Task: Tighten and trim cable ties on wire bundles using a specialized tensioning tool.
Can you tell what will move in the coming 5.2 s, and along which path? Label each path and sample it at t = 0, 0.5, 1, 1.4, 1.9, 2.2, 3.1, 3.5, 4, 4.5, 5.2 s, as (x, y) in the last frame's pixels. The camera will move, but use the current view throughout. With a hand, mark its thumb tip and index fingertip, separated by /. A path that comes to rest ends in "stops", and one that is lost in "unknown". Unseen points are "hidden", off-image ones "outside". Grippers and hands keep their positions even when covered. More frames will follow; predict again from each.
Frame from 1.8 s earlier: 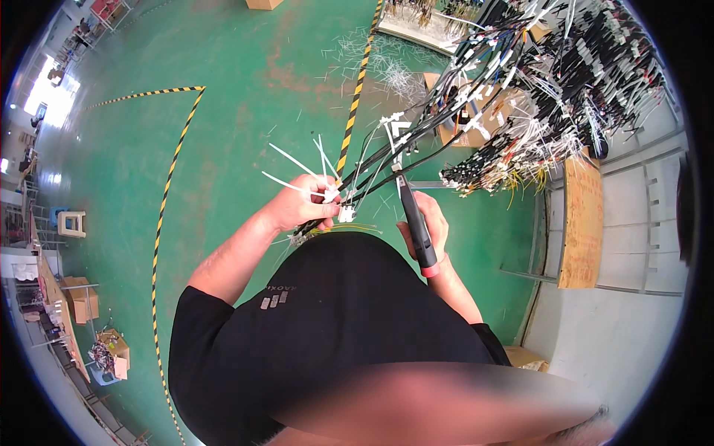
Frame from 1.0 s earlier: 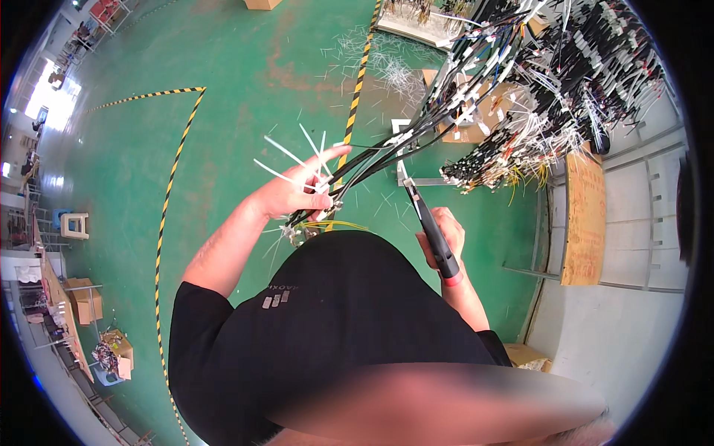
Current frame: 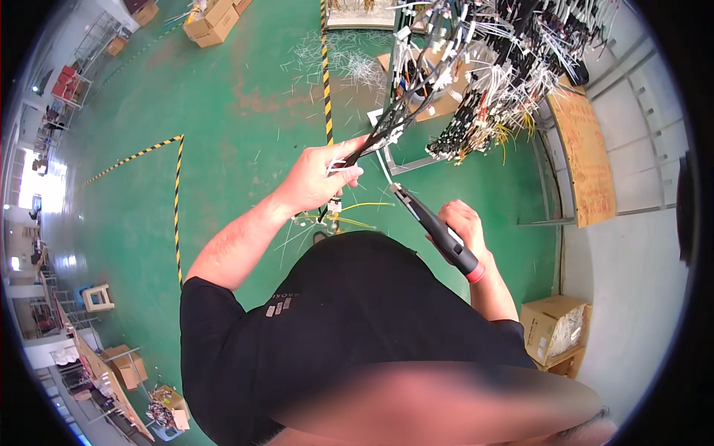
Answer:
black cable tie gun with red end cap: (440, 233) (436, 228) (429, 214) (430, 216) (420, 199) (381, 161) (367, 177) (374, 177) (370, 172) (361, 174) (380, 187)
black wire bundle with white ties and yellow-green leads: (396, 111) (390, 108) (392, 111) (393, 115) (382, 118) (367, 125) (335, 88) (338, 89) (326, 90) (340, 100) (344, 110)
left hand: (357, 172)/(367, 136) (350, 165)/(362, 138) (354, 172)/(368, 144) (356, 179)/(370, 149) (331, 182)/(340, 134) (316, 200)/(314, 148) (266, 173)/(277, 189) (279, 189)/(263, 163) (241, 167)/(250, 164) (260, 173)/(279, 175) (282, 183)/(294, 188)
right hand: (428, 235)/(441, 226) (418, 233)/(427, 217) (406, 221)/(414, 192) (408, 222)/(419, 210) (396, 224)/(389, 171) (356, 191)/(348, 160) (356, 185)/(348, 163) (355, 197)/(345, 167) (354, 190)/(347, 167) (351, 190)/(342, 166) (363, 203)/(367, 188)

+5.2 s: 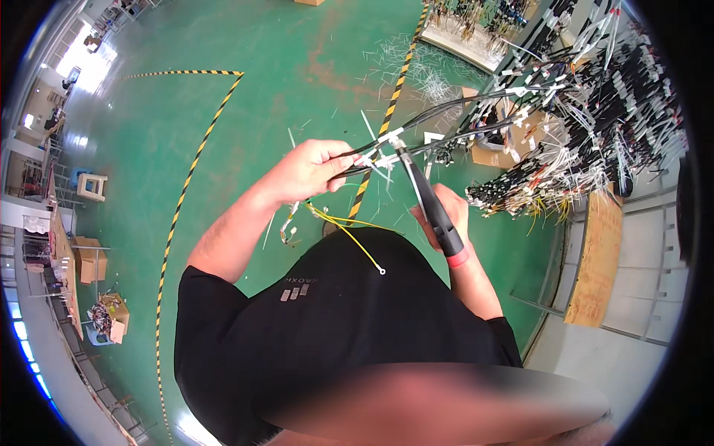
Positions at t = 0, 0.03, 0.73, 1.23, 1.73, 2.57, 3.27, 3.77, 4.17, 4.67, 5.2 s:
black cable tie gun with red end cap: (432, 206) (433, 207) (423, 199) (416, 219) (415, 222) (423, 190) (426, 191) (410, 155) (401, 164) (412, 185) (404, 179)
black wire bundle with white ties and yellow-green leads: (441, 125) (440, 123) (429, 110) (434, 116) (442, 116) (424, 89) (424, 79) (409, 56) (406, 57) (432, 58) (441, 119)
left hand: (354, 160)/(360, 170) (353, 157)/(359, 168) (347, 141)/(345, 159) (350, 157)/(353, 169) (351, 159)/(352, 167) (341, 120)/(344, 139) (330, 115)/(328, 136) (292, 131)/(280, 147) (302, 139)/(286, 155) (330, 134)/(324, 151) (358, 178)/(355, 181)
right hand: (410, 214)/(420, 202) (410, 212)/(419, 196) (402, 208)/(405, 178) (398, 220)/(407, 212) (399, 223)/(404, 202) (399, 199)/(402, 169) (409, 188)/(418, 162) (404, 148)/(398, 125) (398, 157)/(384, 133) (412, 181)/(414, 171) (381, 202)/(375, 169)

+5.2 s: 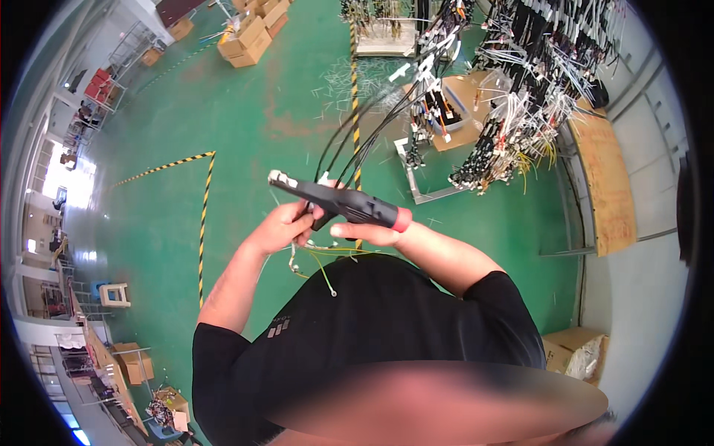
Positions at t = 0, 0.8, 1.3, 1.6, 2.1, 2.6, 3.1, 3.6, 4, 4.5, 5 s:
black cable tie gun with red end cap: (344, 204) (342, 133) (389, 208) (402, 209) (465, 182) (480, 209) (390, 195) (413, 206) (400, 215) (396, 217) (395, 218)
black wire bundle with white ties and yellow-green leads: (363, 134) (323, 156) (335, 140) (336, 131) (380, 156) (378, 151) (380, 159) (356, 143) (366, 132) (373, 131) (359, 133)
left hand: (316, 217)/(317, 220) (308, 227)/(315, 222) (303, 212)/(313, 213) (311, 198)/(331, 191) (335, 237)/(353, 221) (343, 233)/(351, 221) (334, 234)/(339, 232) (326, 219)/(329, 216) (328, 209)/(332, 204) (335, 208)/(339, 206) (318, 196)/(323, 195)
right hand: (331, 232)/(315, 206) (329, 162)/(317, 139) (391, 206)/(380, 186) (397, 217)/(389, 192) (438, 193)/(445, 165) (455, 218)/(460, 188) (383, 211)/(379, 193) (400, 223)/(395, 204) (388, 231)/(385, 213) (380, 232)/(382, 219) (384, 230)/(380, 200)

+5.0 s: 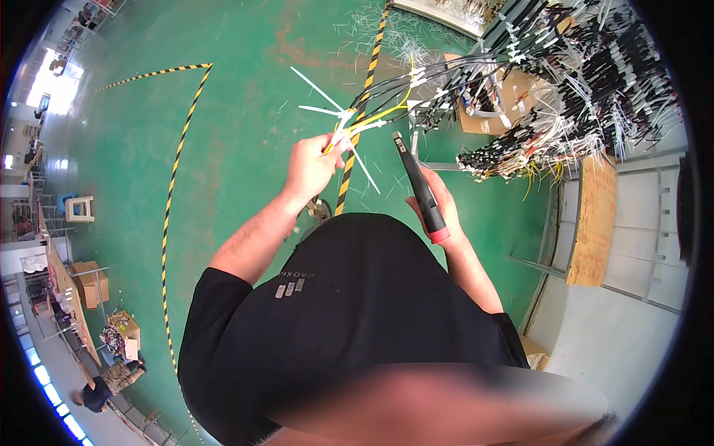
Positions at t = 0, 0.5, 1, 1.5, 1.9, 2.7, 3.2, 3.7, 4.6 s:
black cable tie gun with red end cap: (423, 193) (408, 189) (412, 197) (411, 203) (427, 200) (428, 199) (418, 199) (439, 191) (425, 178)
black wire bundle with white ties and yellow-green leads: (415, 91) (416, 95) (427, 99) (429, 103) (434, 97) (435, 98) (435, 96) (431, 88) (433, 96)
left hand: (347, 144)/(351, 144) (342, 144)/(353, 121) (353, 155)/(363, 129) (359, 150)/(371, 145) (359, 151)/(365, 139) (354, 144)/(364, 126) (356, 147)/(366, 130) (337, 115)/(349, 101) (348, 119)/(356, 107)
right hand: (407, 202)/(413, 169) (388, 207)/(385, 177) (389, 201)/(401, 199) (391, 211)/(393, 192) (411, 213)/(414, 188) (402, 215)/(406, 185) (391, 211)/(399, 194) (415, 211)/(411, 182) (399, 197)/(395, 173)

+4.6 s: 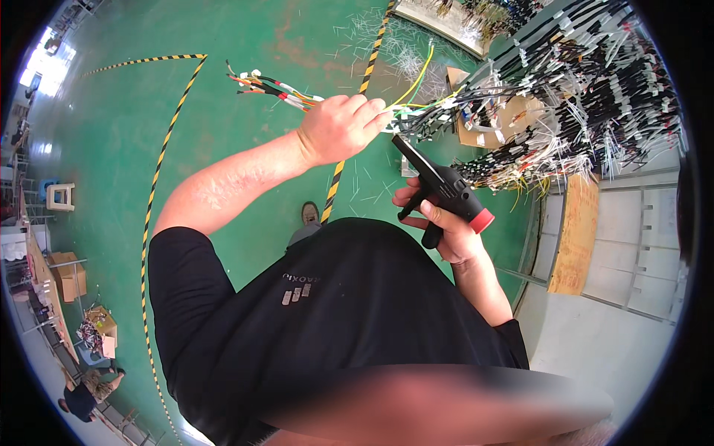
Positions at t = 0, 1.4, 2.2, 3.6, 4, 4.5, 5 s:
black cable tie gun with red end cap: (444, 187) (452, 220) (472, 232) (490, 255) (500, 233) (558, 188) (551, 164)
black wire bundle with white ties and yellow-green leads: (446, 109) (458, 105) (579, 56) stops
thick black wire bundle with white sleeves and ties: hidden hidden (537, 112) (508, 84) (497, 77) (499, 80) (504, 92)
left hand: (373, 124)/(383, 114) (360, 141)/(356, 131) (406, 188)/(405, 180) (554, 132)/(547, 114) (548, 127)/(547, 123) (551, 133)/(549, 119) (536, 140)/(538, 127)
right hand: (420, 204)/(414, 181) (436, 223)/(441, 216) (463, 235)/(464, 234) (481, 254)/(482, 255) (493, 236)/(494, 235) (549, 189)/(553, 179) (543, 172)/(544, 157)

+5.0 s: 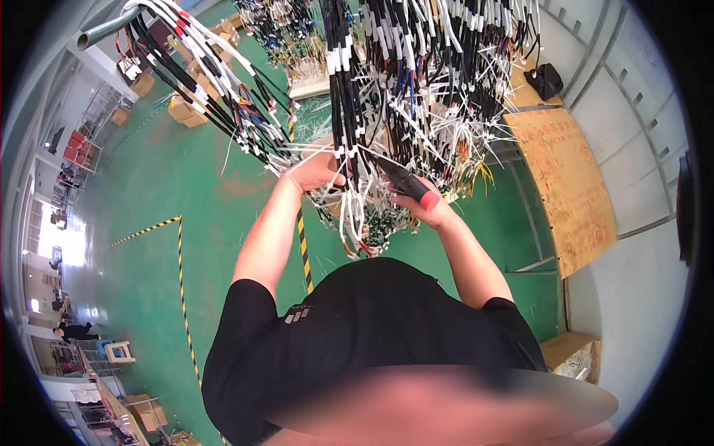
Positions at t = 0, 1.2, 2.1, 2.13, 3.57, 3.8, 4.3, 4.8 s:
black cable tie gun with red end cap: (403, 181) (409, 189) (420, 218) (419, 218) (428, 205) (413, 216) (450, 214) (415, 196)
thick black wire bundle with white sleeves and ties: (348, 132) (293, 162) (347, 156) (346, 157) (341, 155) (360, 144) (379, 148) (395, 135)
left hand: (344, 185)/(358, 157) (267, 239)/(307, 195) (315, 209)/(328, 181) (312, 205)/(327, 182) (329, 199)/(328, 188) (346, 174)/(341, 168) (340, 212)/(365, 199) (373, 186)/(381, 168)
right hand: (393, 201)/(390, 180) (400, 212)/(391, 186) (403, 229)/(398, 201) (402, 230)/(398, 202) (405, 228)/(395, 195) (391, 241)/(388, 199) (421, 225)/(428, 194) (401, 219)/(396, 191)

